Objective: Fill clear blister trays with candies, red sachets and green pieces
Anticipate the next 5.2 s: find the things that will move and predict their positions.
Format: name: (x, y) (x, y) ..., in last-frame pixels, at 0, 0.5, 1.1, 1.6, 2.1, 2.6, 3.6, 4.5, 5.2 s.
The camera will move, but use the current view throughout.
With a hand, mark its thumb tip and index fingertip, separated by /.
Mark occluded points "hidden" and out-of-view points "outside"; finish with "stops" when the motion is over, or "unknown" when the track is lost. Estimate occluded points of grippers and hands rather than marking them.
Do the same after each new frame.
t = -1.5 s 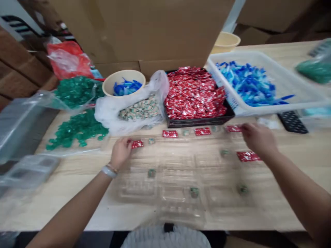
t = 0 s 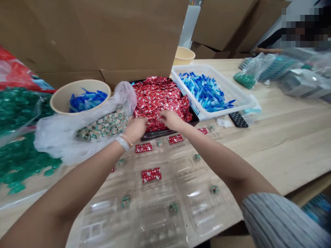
red sachet: hidden hidden (192, 177) (185, 164) stops
red sachet: hidden (172, 165) (203, 175) (236, 186) (236, 186) (236, 186) (236, 186) (236, 186) hidden
red sachet: hidden (176, 156) (200, 170) (224, 212) (204, 210) (199, 204) (197, 225) (197, 225) hidden
red sachet: hidden hidden hidden hidden hidden hidden (91, 226) (104, 212) (102, 220)
red sachet: hidden hidden hidden hidden hidden hidden hidden (154, 227) (147, 236)
left hand: (146, 123)/(146, 123) (176, 164)/(173, 162) (204, 181)/(196, 178) (225, 223)/(223, 225) (159, 170)/(157, 162) (152, 121)/(151, 117) (76, 246)/(90, 230) (103, 239)/(109, 224) outside/(19, 192)

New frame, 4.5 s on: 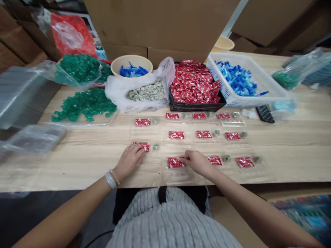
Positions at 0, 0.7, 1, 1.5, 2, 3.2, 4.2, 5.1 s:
clear blister tray: hidden hidden (36, 145) (25, 192) (26, 194) (67, 165) stops
clear blister tray: hidden hidden hidden (55, 143) (86, 169) (108, 150) stops
green plastic piece: hidden hidden hidden hidden hidden (104, 129) hidden (107, 137)
green plastic piece: hidden hidden hidden hidden hidden (81, 121) (99, 142) (109, 142)
left hand: (145, 155)/(147, 151) (84, 111)/(108, 109) (41, 141)/(43, 138) (50, 182)/(49, 175) (46, 185)/(40, 178) (82, 121)/(84, 118) (97, 140)/(102, 134) (90, 129)/(95, 128)
right hand: (184, 158)/(188, 162) (98, 120)/(92, 115) (92, 117)/(92, 118) (52, 152)/(53, 150) (83, 176)/(80, 171) (103, 130)/(102, 129) (99, 140)/(98, 140) (107, 131)/(106, 128)

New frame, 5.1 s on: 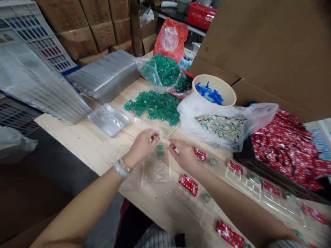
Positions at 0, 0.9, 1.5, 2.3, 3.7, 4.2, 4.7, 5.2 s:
green plastic piece: hidden (170, 122) (171, 126) (165, 170) (162, 161) stops
left hand: (159, 136)/(161, 136) (169, 122)/(171, 121) (169, 128)/(169, 123) (161, 171)/(164, 164) (153, 179)/(159, 168) (157, 151)/(161, 147) (160, 128)/(163, 128) (166, 124)/(167, 124)
right hand: (168, 144)/(166, 139) (169, 126)/(171, 124) (170, 126)/(174, 128) (165, 166)/(167, 166) (164, 173)/(161, 171) (171, 151)/(168, 146) (167, 129)/(164, 130) (165, 126)/(166, 127)

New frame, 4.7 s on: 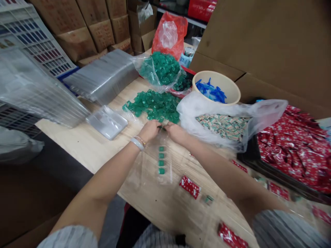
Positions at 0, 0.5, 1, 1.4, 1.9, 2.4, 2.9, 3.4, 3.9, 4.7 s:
green plastic piece: (162, 127) (165, 127) (167, 136) (166, 155) (162, 179) stops
green plastic piece: hidden hidden hidden hidden (151, 177) (151, 176) (154, 178) (151, 174) (134, 157) (131, 154)
left hand: (159, 129)/(162, 129) (165, 125)/(166, 125) (170, 135)/(168, 134) (165, 159)/(166, 156) (150, 182)/(156, 172) (151, 181)/(156, 171) (153, 182)/(156, 174) (150, 177)/(152, 172) (129, 159)/(133, 156) (140, 137)/(144, 130)
right hand: (167, 130)/(164, 131) (165, 128)/(165, 128) (167, 136)/(168, 136) (170, 159)/(168, 156) (165, 186)/(162, 184) (165, 186)/(161, 177) (165, 185)/(161, 181) (153, 174)/(152, 176) (136, 158)/(134, 156) (162, 129)/(161, 127)

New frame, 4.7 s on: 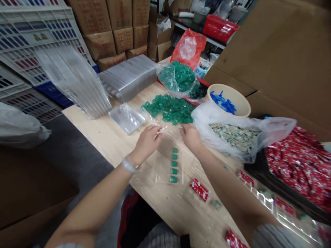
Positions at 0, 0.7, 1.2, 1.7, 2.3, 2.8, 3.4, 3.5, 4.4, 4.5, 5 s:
green plastic piece: hidden (179, 132) (144, 152) (144, 156) stops
green plastic piece: hidden hidden hidden (131, 165) (133, 166) (145, 168) (141, 160) (142, 162) hidden hidden hidden
left hand: (161, 134)/(165, 129) (178, 133)/(179, 131) (145, 155)/(146, 154) (131, 170)/(137, 161) (134, 169)/(139, 159) (145, 166)/(147, 163) (141, 161)/(144, 156) (144, 163)/(147, 159) (171, 141)/(173, 137) (182, 133)/(184, 131) (184, 131)/(181, 132)
right hand: (178, 131)/(177, 129) (181, 132)/(181, 130) (145, 157)/(145, 150) (143, 159)/(146, 157) (148, 159)/(145, 151) (149, 171)/(146, 169) (156, 160)/(153, 160) (155, 163)/(152, 164) (185, 136)/(181, 131) (184, 134)/(182, 131) (179, 133)/(182, 131)

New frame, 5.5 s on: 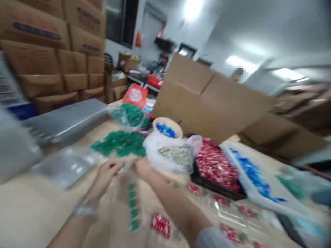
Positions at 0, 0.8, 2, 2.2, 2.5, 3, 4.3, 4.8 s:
green plastic piece: (123, 165) (120, 178) (90, 236) (94, 235) (96, 234) (95, 234) (94, 226) (94, 226)
green plastic piece: hidden hidden hidden hidden hidden hidden outside (92, 238)
left hand: (126, 160)/(124, 163) (125, 174)/(122, 177) (86, 234)/(88, 227) (89, 238)/(91, 231) (92, 236)/(93, 225) (93, 236)/(97, 225) (81, 232)/(78, 227) (153, 116)/(150, 118)

